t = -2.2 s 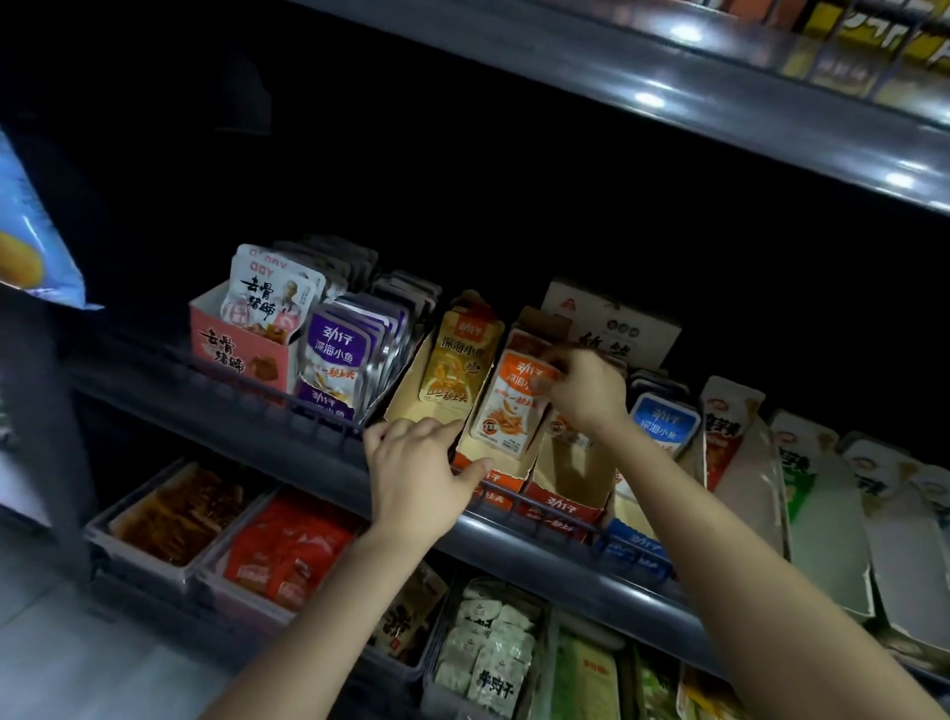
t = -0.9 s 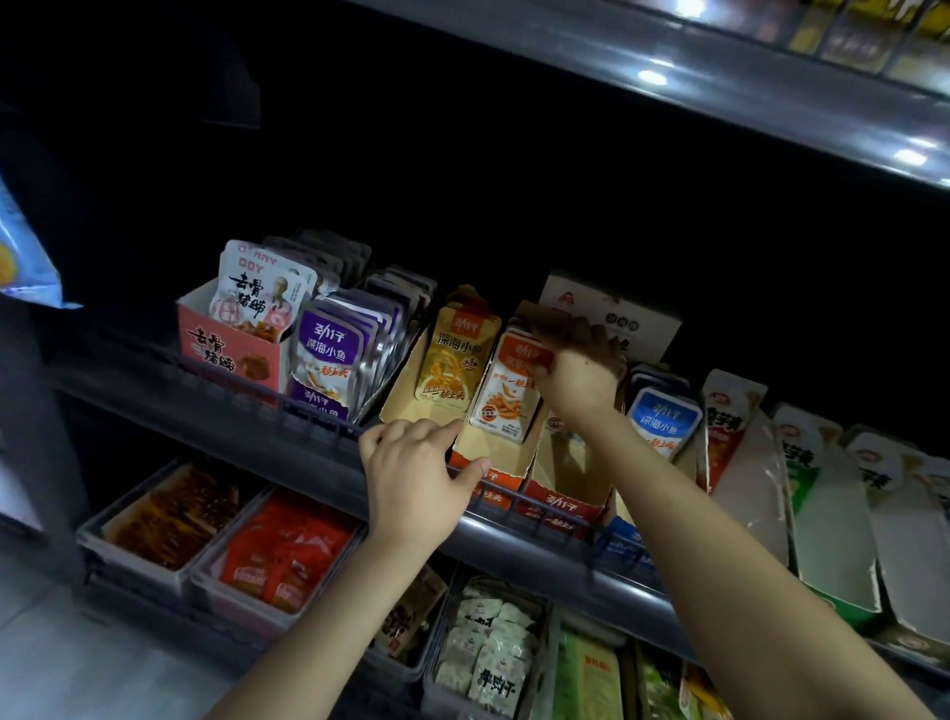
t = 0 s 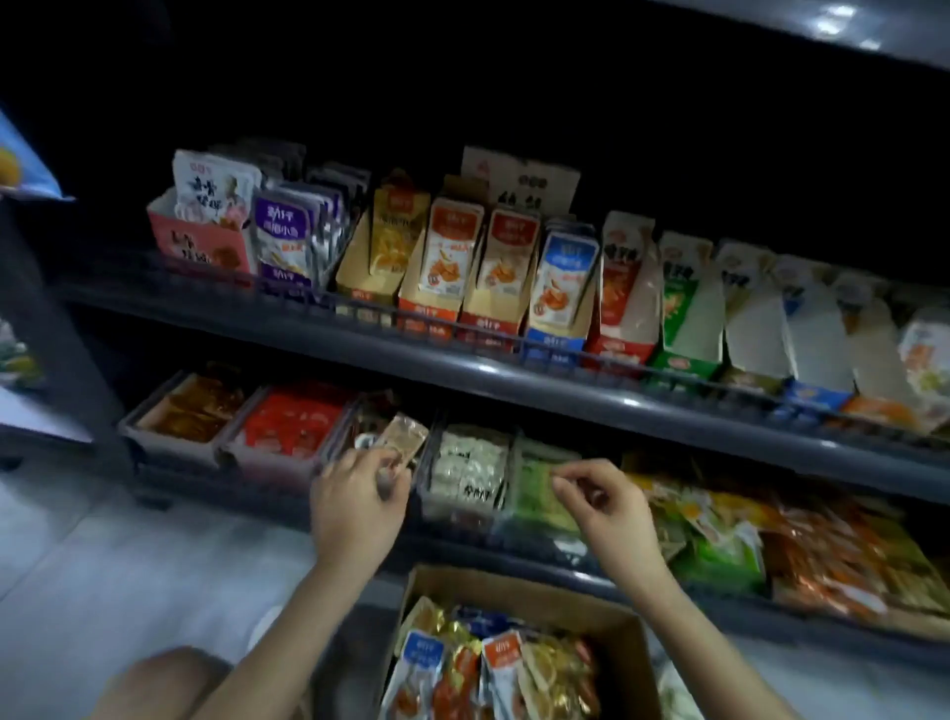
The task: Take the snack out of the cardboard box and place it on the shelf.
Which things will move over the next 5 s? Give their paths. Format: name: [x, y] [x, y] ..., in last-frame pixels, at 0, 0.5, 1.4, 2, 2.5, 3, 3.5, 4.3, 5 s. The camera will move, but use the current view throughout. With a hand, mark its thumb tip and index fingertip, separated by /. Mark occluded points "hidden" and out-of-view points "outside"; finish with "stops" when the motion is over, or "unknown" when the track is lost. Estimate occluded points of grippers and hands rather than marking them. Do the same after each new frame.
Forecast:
gold snack packet: [546, 675] [546, 675] [535, 691] [531, 701] [456, 685] [419, 681] [425, 719] [378, 626] [394, 658]
gold snack packet: hidden [584, 691] [584, 691] [584, 691] [541, 718] outside outside [414, 637] [431, 701]
gold snack packet: [423, 624] [423, 624] [423, 624] [423, 624] [423, 624] [423, 624] [423, 624] [438, 641] [509, 649]
left hand: [400, 481]/[391, 466] [391, 674]/[374, 653] [409, 668]/[392, 622] [510, 690]/[494, 667] [442, 671]/[437, 644] [409, 657]/[403, 629] [434, 719]/[426, 679] [385, 632]/[375, 609] [413, 642]/[391, 605]
right hand: [553, 485]/[550, 481] outside [531, 712]/[561, 667] outside/[537, 697] [541, 713]/[580, 703] outside/[591, 710] [447, 704]/[446, 692] [458, 657]/[468, 654] [550, 659]/[550, 659]

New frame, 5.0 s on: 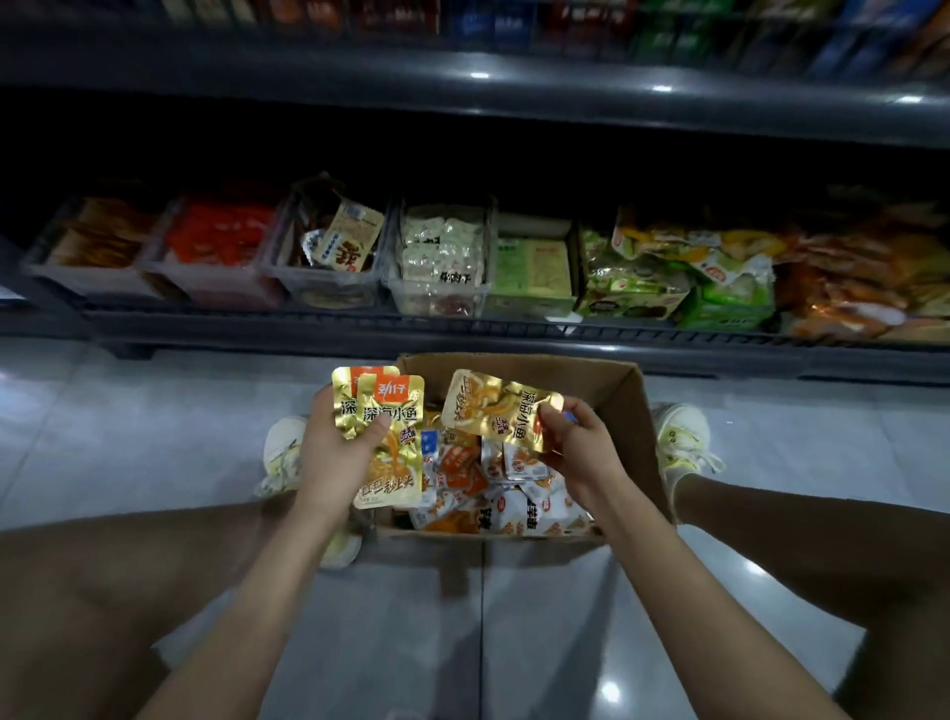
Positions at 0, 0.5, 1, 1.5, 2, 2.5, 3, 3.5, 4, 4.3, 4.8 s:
gold snack packet: [353, 416] [290, 253] outside outside outside outside outside outside outside outside hidden
gold snack packet: [389, 439] [351, 285] [206, 1] outside outside outside outside outside outside outside outside
gold snack packet: [502, 411] [539, 250] outside outside outside outside outside outside hidden hidden hidden
left hand: [389, 410]/[360, 382] [346, 247]/[313, 205] outside outside outside outside outside outside outside outside outside
right hand: [540, 408]/[540, 408] [615, 208]/[595, 215] outside outside outside outside outside outside outside outside outside

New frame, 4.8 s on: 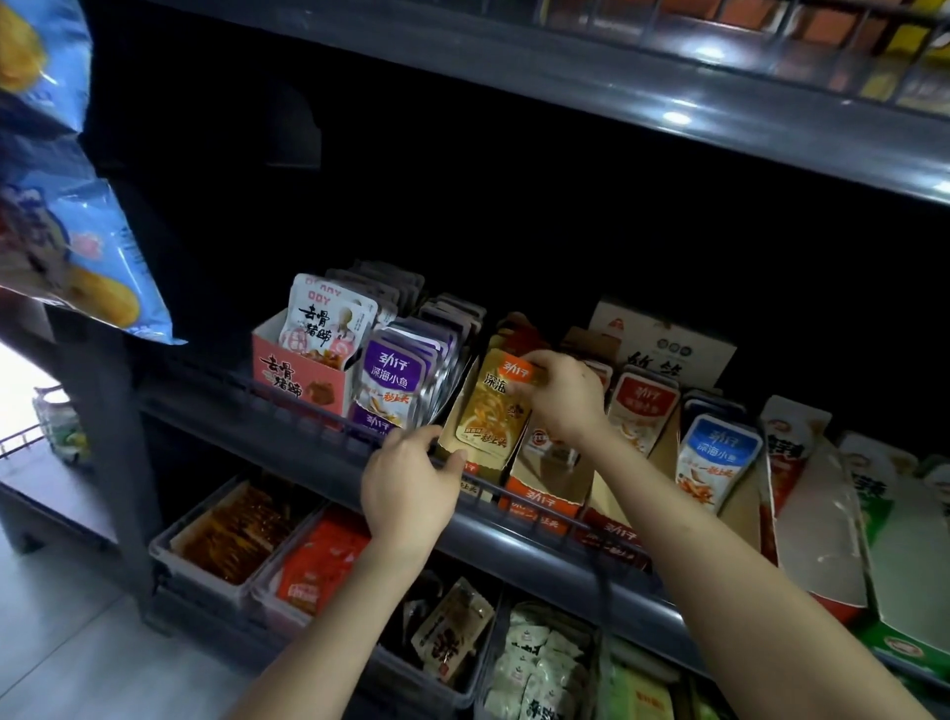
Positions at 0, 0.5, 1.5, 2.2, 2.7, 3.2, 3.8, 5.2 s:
gold snack packet: [497, 402] [494, 402] [495, 380] stops
left hand: [463, 440]/[439, 414] [462, 442]/[441, 416] [445, 717]/[434, 688] outside outside outside outside outside
right hand: [506, 379]/[519, 351] [506, 365]/[526, 340] outside outside outside outside outside outside

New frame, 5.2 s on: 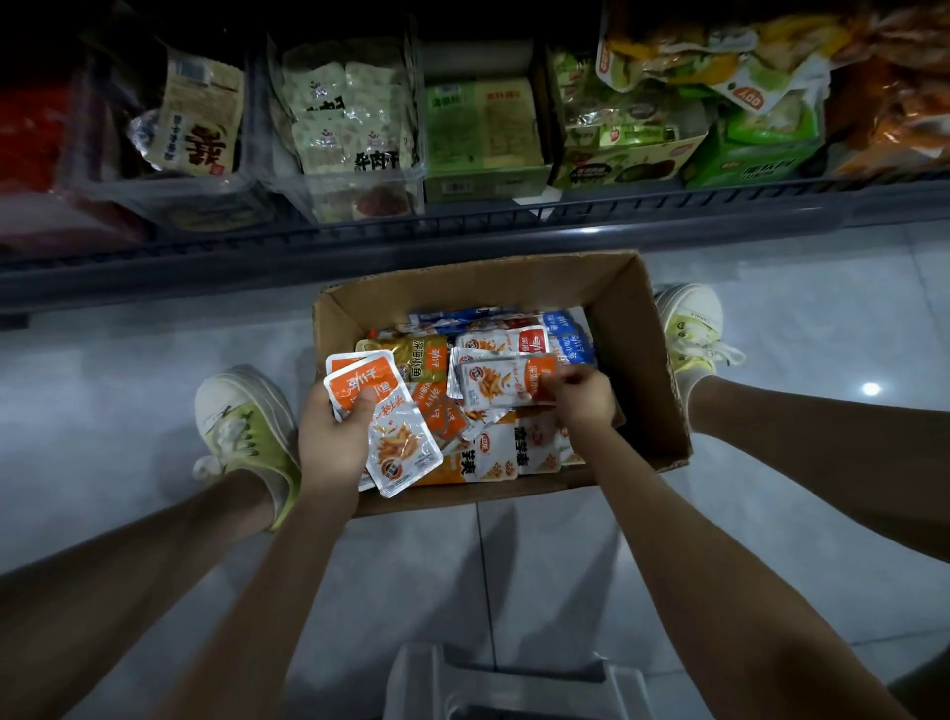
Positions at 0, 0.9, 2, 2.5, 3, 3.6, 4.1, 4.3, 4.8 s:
orange and white snack packet: [350, 401] [320, 588] [248, 460] [84, 448] hidden hidden hidden hidden hidden
orange and white snack packet: [384, 423] [342, 538] [294, 455] [225, 400] outside hidden hidden hidden hidden
orange and white snack packet: [508, 382] [371, 549] [332, 452] [294, 396] outside hidden outside hidden outside
orange and white snack packet: hidden [443, 446] [457, 423] [470, 308] hidden hidden hidden outside outside
left hand: [366, 382]/[359, 375] [344, 491]/[347, 472] [283, 416]/[274, 410] [193, 349]/[189, 342] unknown
right hand: [544, 375]/[552, 376] [414, 492]/[409, 483] [486, 407]/[487, 404] [548, 291]/[528, 246] unknown

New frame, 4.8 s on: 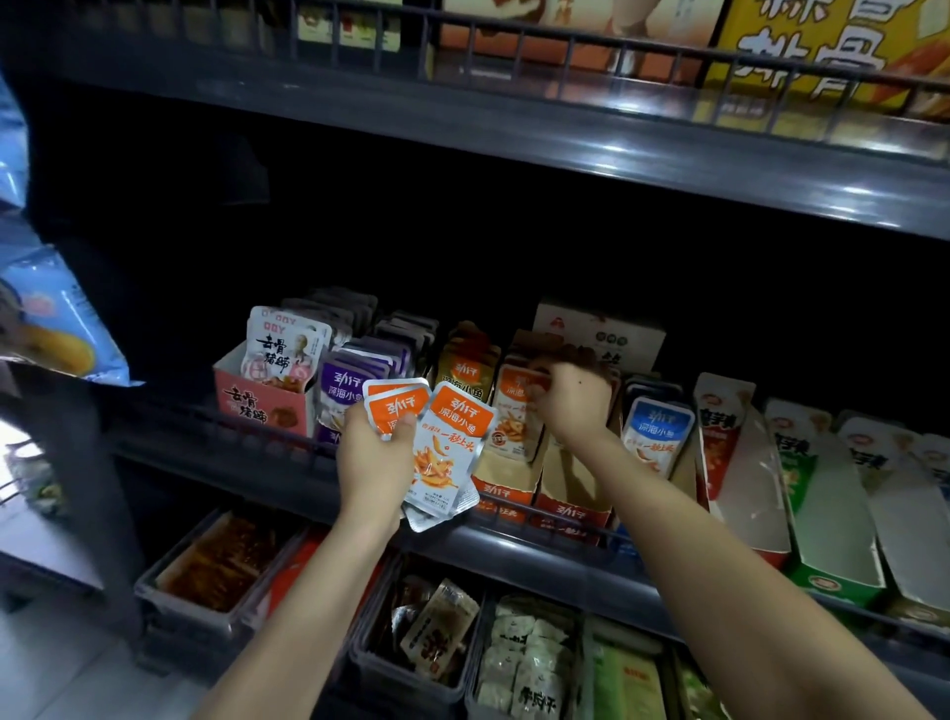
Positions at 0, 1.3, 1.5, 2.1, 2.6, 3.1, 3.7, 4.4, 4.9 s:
orange and white snack packet: [393, 419] [430, 434] [449, 432] [537, 390] [515, 434] [515, 421] [516, 421] hidden hidden
orange and white snack packet: [404, 438] [432, 436] [451, 434] [536, 393] [514, 436] [515, 423] [515, 424] [515, 410] [515, 410]
orange and white snack packet: [447, 450] [516, 417] [517, 416] [511, 455] hidden hidden hidden hidden hidden
left hand: [403, 407]/[395, 404] [434, 393]/[428, 388] [454, 395]/[453, 389] [476, 438]/[449, 418] [480, 464]/[460, 439] [478, 463]/[465, 448] [476, 468]/[458, 443] outside outside
right hand: [532, 376]/[537, 373] [532, 380]/[537, 367] [534, 370]/[548, 345] [559, 366]/[564, 355] [525, 413]/[529, 375] [526, 393]/[534, 365] [533, 391]/[551, 362] outside outside

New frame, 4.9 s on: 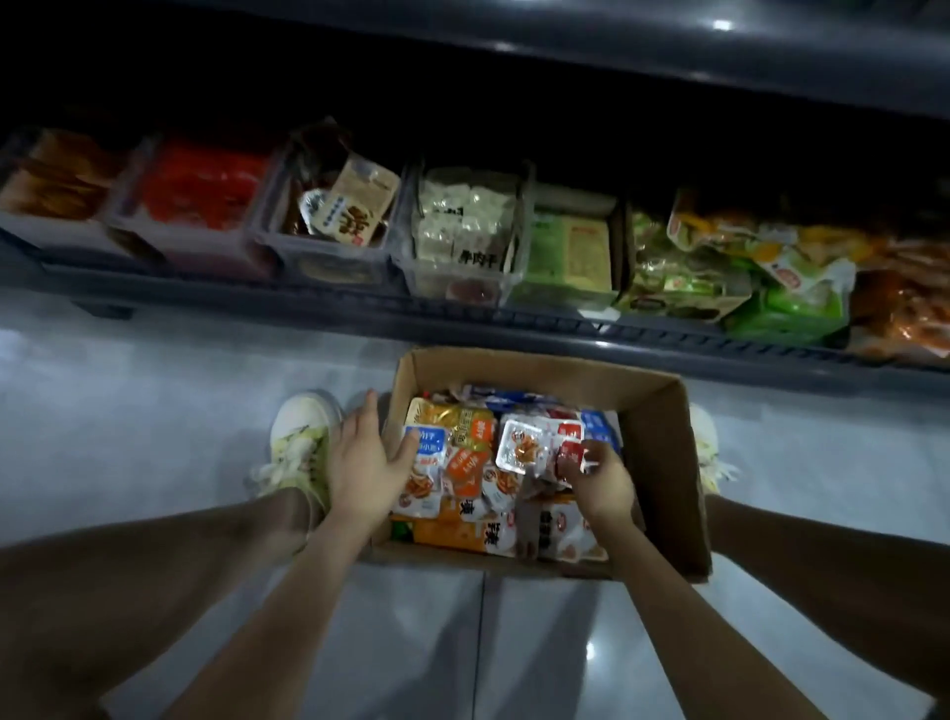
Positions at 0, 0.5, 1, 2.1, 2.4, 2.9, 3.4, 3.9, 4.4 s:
red and white snack packet: [540, 451] [533, 446] [513, 511] [447, 463] [440, 459] [350, 323] outside outside outside
pair of red and white snack packets: [552, 430] [552, 430] [552, 430] [568, 452] [564, 461] [624, 279] outside outside outside
left hand: [414, 424]/[371, 394] [437, 432]/[390, 383] [519, 468]/[504, 430] [443, 441]/[437, 425] [430, 418]/[426, 406] [349, 271]/[348, 242] outside outside outside
right hand: [561, 457]/[574, 453] [546, 453]/[567, 457] [528, 500]/[523, 485] [591, 469]/[593, 463] [597, 471]/[600, 451] [681, 308]/[693, 255] outside outside outside

